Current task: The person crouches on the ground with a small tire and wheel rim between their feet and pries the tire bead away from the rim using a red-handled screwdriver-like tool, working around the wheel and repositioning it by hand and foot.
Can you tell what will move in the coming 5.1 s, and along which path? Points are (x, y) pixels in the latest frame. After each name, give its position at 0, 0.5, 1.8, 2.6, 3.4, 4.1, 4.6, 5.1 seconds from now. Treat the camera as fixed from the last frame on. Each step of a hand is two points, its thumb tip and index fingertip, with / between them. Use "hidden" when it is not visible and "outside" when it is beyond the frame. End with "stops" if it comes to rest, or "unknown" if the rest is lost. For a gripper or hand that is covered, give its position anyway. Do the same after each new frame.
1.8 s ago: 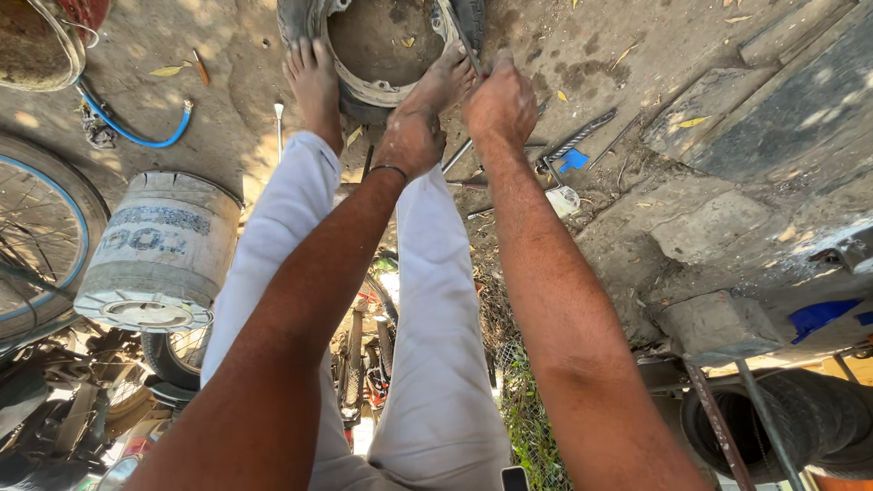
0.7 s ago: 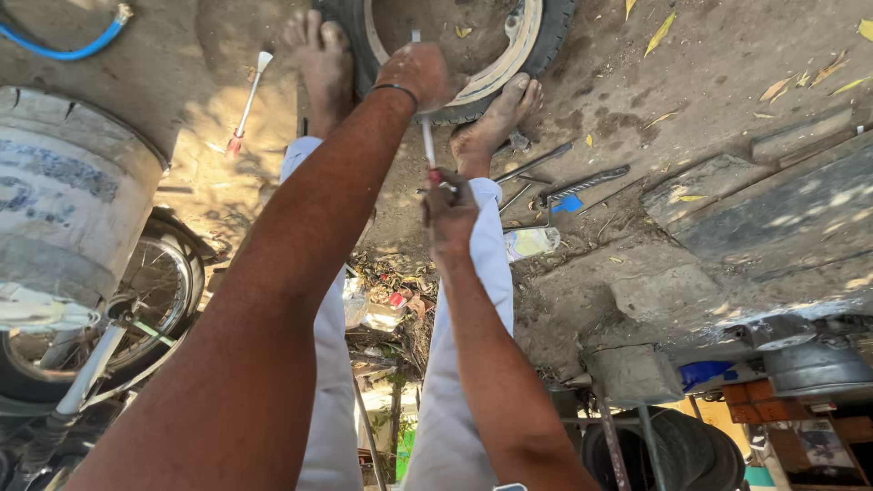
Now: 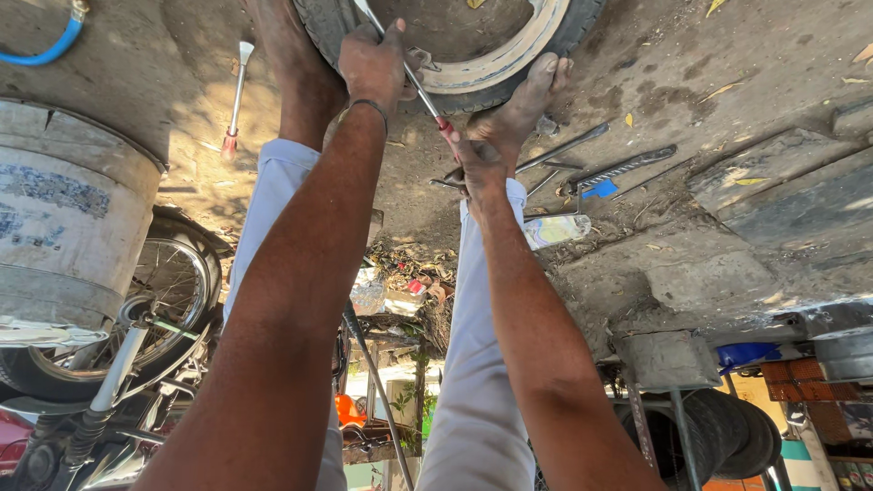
red-handled pry tool: (416, 85) (441, 96) (551, 38) (454, 116) (307, 122) (293, 110) (268, 83) (522, 139)
left hand: (399, 27)/(399, 44) (403, 43)/(413, 58) (469, 35)/(468, 45) (423, 32)/(439, 38) (340, 82)/(334, 90) (320, 69)/(311, 23) (321, 69)/(311, 77) (348, 116)/(342, 97)
right hand: (453, 135)/(456, 148) (454, 118)/(461, 123) (539, 50)/(568, 34) (460, 122)/(459, 132) (266, 175)/(274, 156) (223, 138)/(223, 147) (197, 129)/(202, 133) (494, 224)/(491, 213)

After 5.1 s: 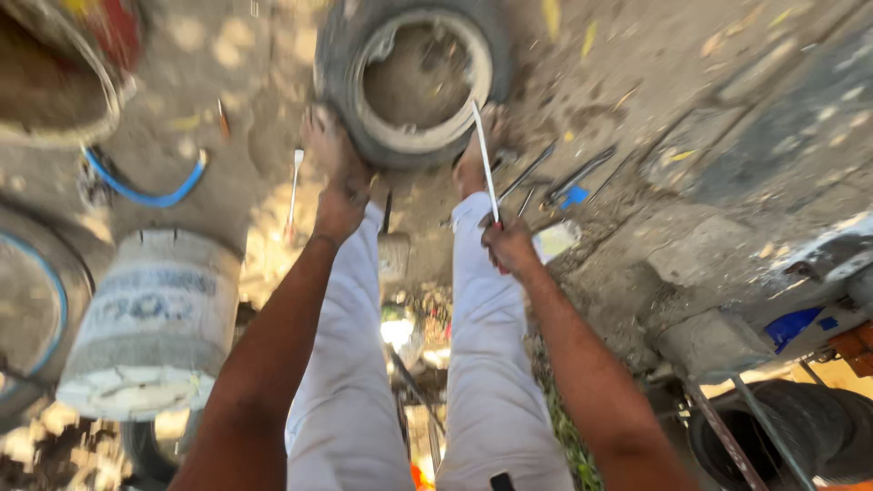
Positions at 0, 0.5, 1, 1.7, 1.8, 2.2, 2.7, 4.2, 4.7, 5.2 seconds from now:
red-handled pry tool: (487, 170) (611, 364) (638, 338) (611, 458) (603, 467) (670, 416) (612, 443) (689, 426) (617, 410) (652, 322)
left hand: (368, 184)/(361, 174) (176, 194)/(163, 171) (195, 261)/(177, 228) (30, 182)/(7, 109) outside unknown
right hand: (486, 234)/(482, 227) (558, 353)/(554, 369) (594, 346)/(591, 348) (558, 423)/(548, 438) (547, 428)/(538, 441) (588, 398)/(575, 410) (550, 416)/(537, 421) (623, 396)/(614, 407) (566, 397)/(559, 409) (604, 336)/(601, 329)

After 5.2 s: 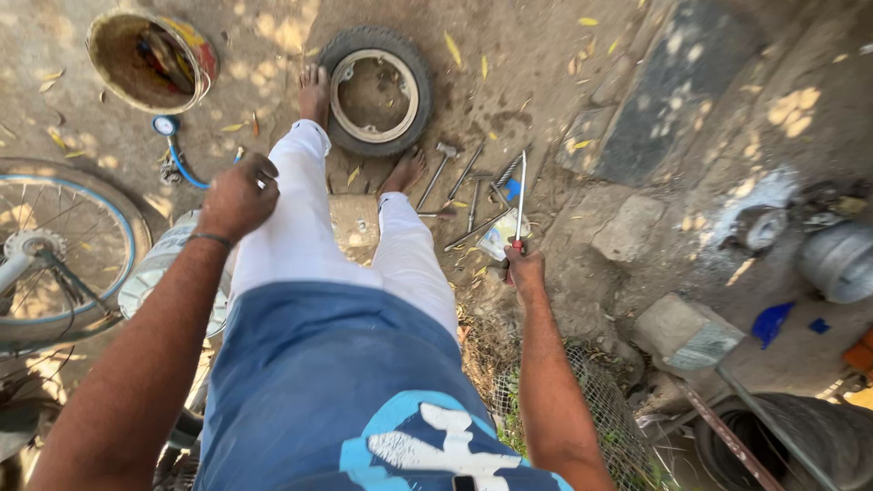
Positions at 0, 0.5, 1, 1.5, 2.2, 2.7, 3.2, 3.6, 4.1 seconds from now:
red-handled pry tool: (520, 211) (487, 186) (496, 172) stops
steel hammer: (438, 168) (438, 168) (440, 176) (432, 108) (259, 113) (263, 151) (290, 138) (297, 141) (301, 151)
left hand: (271, 181)/(272, 173) (352, 236)/(353, 232) (369, 242)/(368, 240) (410, 231)/(406, 228) (411, 254)/(404, 249) (411, 245)/(407, 241) (411, 249)/(407, 246) stops
right hand: (505, 245)/(506, 243) (459, 207)/(466, 209) (429, 195)/(439, 194) (436, 155)/(430, 167) (315, 133)/(327, 135) (315, 159)/(324, 148) (327, 136)/(345, 135) (337, 136)/(354, 140) (332, 140)/(351, 142)

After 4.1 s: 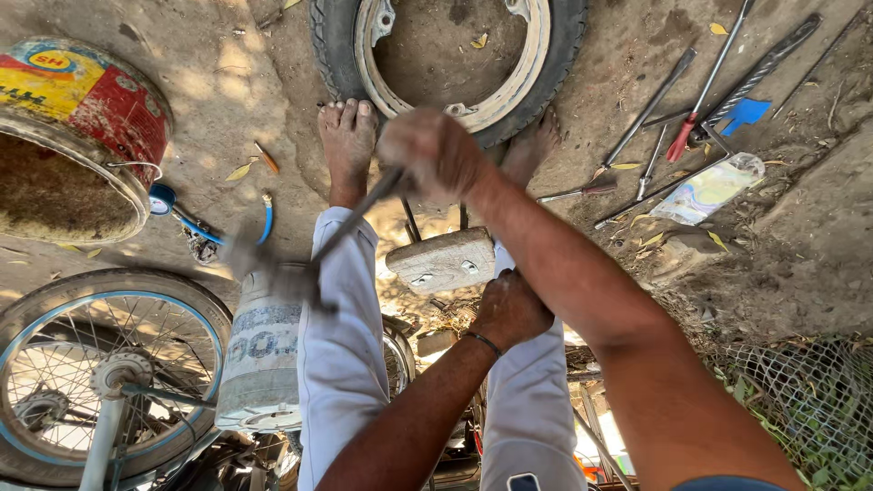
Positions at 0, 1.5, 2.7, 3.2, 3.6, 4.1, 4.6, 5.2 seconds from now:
small tire on white rim: (449, 48) (449, 48) (449, 48) (426, 54) (408, 58) stops
steel hammer: (325, 250) (665, 32) stops
small orange-handled screwdriver: (267, 157) (267, 157) hidden hidden hidden hidden hidden outside
left hand: (555, 300)/(543, 290) (547, 288)/(539, 271) (525, 271)/(517, 253) (533, 282)/(526, 272) (529, 287)/(522, 269) (521, 285)/(512, 265) stops
right hand: (376, 166)/(410, 149) (618, 122)/(645, 107) (270, 147)/(269, 126) unknown

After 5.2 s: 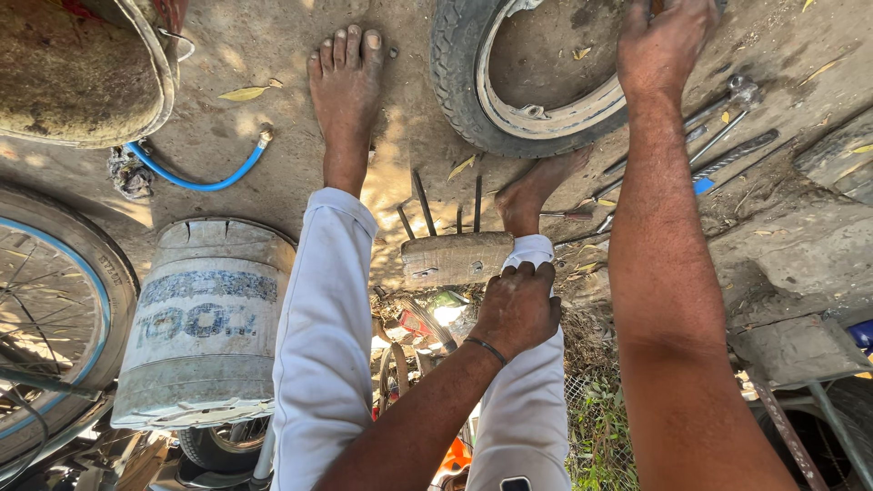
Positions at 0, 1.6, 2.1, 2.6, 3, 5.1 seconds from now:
right hand: (642, 0)/outside (633, 15)/(652, 15) (632, 21)/(652, 10) (629, 9)/(653, 13) (639, 5)/(665, 4) unknown

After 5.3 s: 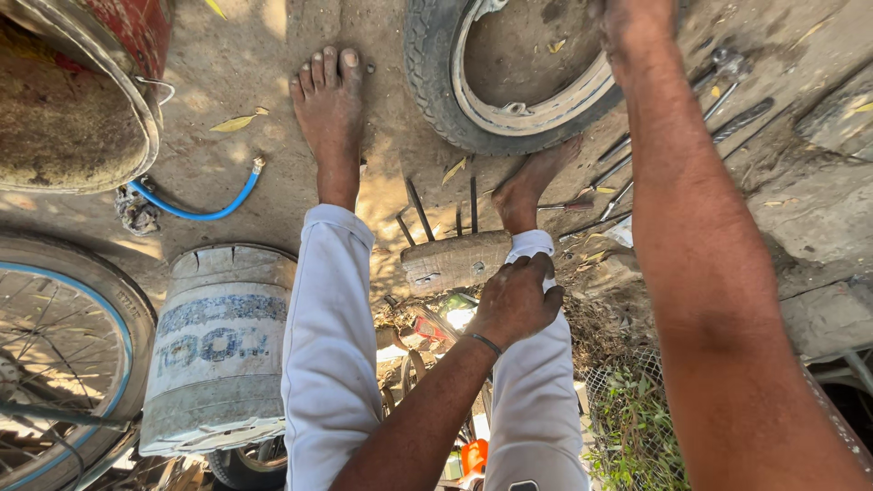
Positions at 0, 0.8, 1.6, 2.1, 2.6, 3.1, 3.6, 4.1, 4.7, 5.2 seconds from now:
small tire on white rim: (532, 48) (532, 48) (532, 48) (552, 74) (575, 61) (603, 46) (639, 26) stops
steel hammer: (718, 72) (718, 72) (718, 72) (718, 72) (718, 72) (693, 163) (652, 100) (555, 65) (563, 5) outside
left hand: (556, 290)/(546, 272) (550, 289)/(539, 269) (525, 293)/(516, 276) (528, 284)/(521, 266) (514, 277)/(506, 262) (505, 280)/(497, 266) (508, 281)/(499, 264) (519, 282)/(511, 265) (531, 288)/(523, 271) (536, 285)/(526, 264)

